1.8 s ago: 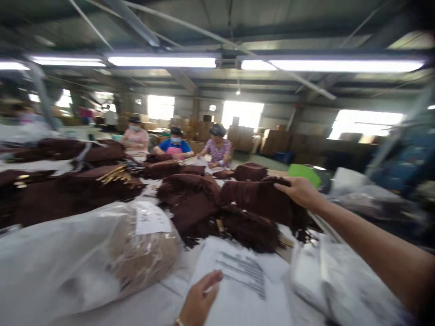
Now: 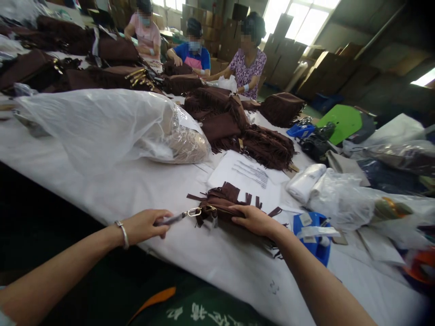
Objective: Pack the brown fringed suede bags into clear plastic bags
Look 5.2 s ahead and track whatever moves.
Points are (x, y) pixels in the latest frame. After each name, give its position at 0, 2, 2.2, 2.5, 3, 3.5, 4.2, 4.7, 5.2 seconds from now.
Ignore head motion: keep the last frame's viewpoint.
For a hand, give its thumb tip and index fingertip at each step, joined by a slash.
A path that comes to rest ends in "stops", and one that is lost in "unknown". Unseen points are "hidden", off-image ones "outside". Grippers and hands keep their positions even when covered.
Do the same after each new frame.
brown fringed suede bag: (235, 216) (215, 147) (213, 135) (202, 98) (179, 23) (179, 23) hidden hidden hidden
brown fringed suede bag: (268, 145) (280, 139) (286, 135) (311, 123) (269, 175) (233, 243) (255, 238) (239, 232) (235, 236)
left hand: (171, 229)/(175, 224) (233, 102)/(231, 107) (234, 73)/(234, 80) unknown
right hand: (235, 220)/(225, 211) (300, 132)/(295, 128) unknown

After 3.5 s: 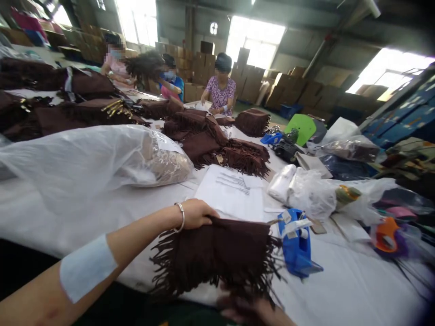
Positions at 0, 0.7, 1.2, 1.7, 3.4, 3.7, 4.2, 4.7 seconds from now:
brown fringed suede bag: (217, 254) (236, 245) (225, 243) (222, 248) (226, 252) (228, 248) stops
left hand: (210, 223)/(220, 223) (196, 216)/(195, 213) (178, 256)/(183, 256) (180, 291)/(184, 286) unknown
right hand: (240, 293)/(229, 288) (255, 221)/(252, 223) (243, 273)/(229, 259) (197, 291)/(191, 273) (191, 279)/(192, 260) (197, 275)/(193, 261) (199, 277)/(195, 261) (228, 254)/(222, 243)

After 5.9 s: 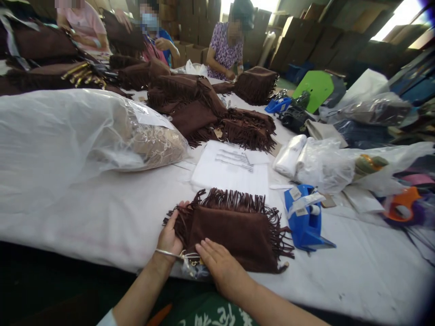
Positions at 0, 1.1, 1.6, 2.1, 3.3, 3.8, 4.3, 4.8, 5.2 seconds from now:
brown fringed suede bag: (231, 235) (250, 236) (240, 229) (231, 234) (233, 228) (229, 224) (233, 230) (247, 223) (250, 214)
left hand: (183, 211)/(189, 204) (259, 265)/(283, 262) (244, 267)/(262, 262) (192, 191)/(195, 200) (196, 208)/(200, 205) (209, 195)/(203, 197) (212, 199)/(209, 202) unknown
right hand: (210, 269)/(197, 248) (289, 254)/(273, 246) (265, 244)/(263, 223) (284, 212)/(270, 219) (262, 193)/(255, 204) (227, 193)/(218, 196) (223, 259)/(216, 234) (212, 241)/(208, 219) (213, 238)/(207, 223)

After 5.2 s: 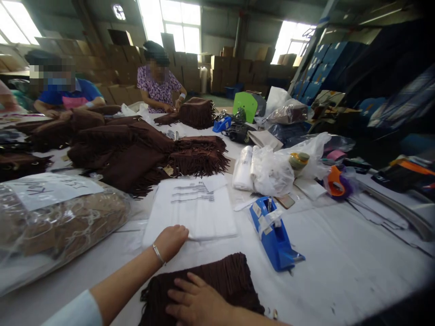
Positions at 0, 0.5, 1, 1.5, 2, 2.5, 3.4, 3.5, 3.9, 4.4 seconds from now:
brown fringed suede bag: (203, 294) (203, 294) (203, 294) (203, 294) (203, 294) (203, 294) outside outside outside outside
clear plastic bag with printed text: (192, 208) (193, 208) (193, 216) (193, 212) (203, 217) (199, 213) (194, 246) (196, 256) (197, 294) (202, 319)
left hand: (182, 237)/(186, 242) (186, 230)/(187, 231) (193, 216)/(191, 220) (194, 209)/(199, 206) (209, 226)/(200, 209) (146, 224)/(152, 215) (141, 292)/(156, 285) (138, 311)/(153, 301) outside outside
right hand: outside/(167, 312) (186, 282)/(181, 268) unknown

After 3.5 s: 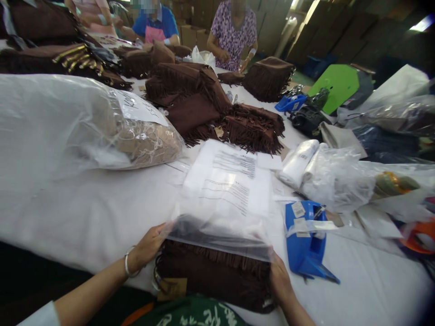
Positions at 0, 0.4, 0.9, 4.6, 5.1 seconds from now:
brown fringed suede bag: (216, 267) (213, 270) (217, 289) hidden (249, 231)
clear plastic bag with printed text: (222, 213) (216, 242) (218, 266) hidden (250, 232)
left hand: (177, 225)/(185, 225) (160, 260)/(170, 251) (150, 281)/(153, 248) unknown
right hand: (268, 248)/(257, 240) (271, 289)/(256, 276) outside/(279, 305) (401, 181)/(387, 179) (372, 222)/(358, 228)

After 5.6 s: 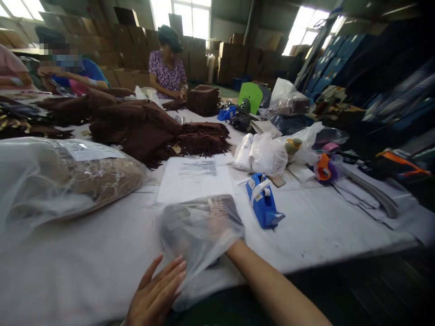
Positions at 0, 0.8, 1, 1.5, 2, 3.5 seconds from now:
brown fringed suede bag: (198, 231) (200, 222) (200, 222) (200, 222) (200, 222) (209, 227)
clear plastic bag with printed text: (197, 244) (197, 238) (197, 235) (204, 241) (197, 235) (195, 236)
small white packet: (255, 179) (201, 220) (201, 220) (201, 220) (201, 220) hidden
left hand: (172, 288)/(184, 276) (148, 297)/(180, 275) (147, 297)/(180, 274) (145, 307)/(168, 279) (146, 259)/(147, 257) (200, 239)/(193, 237)

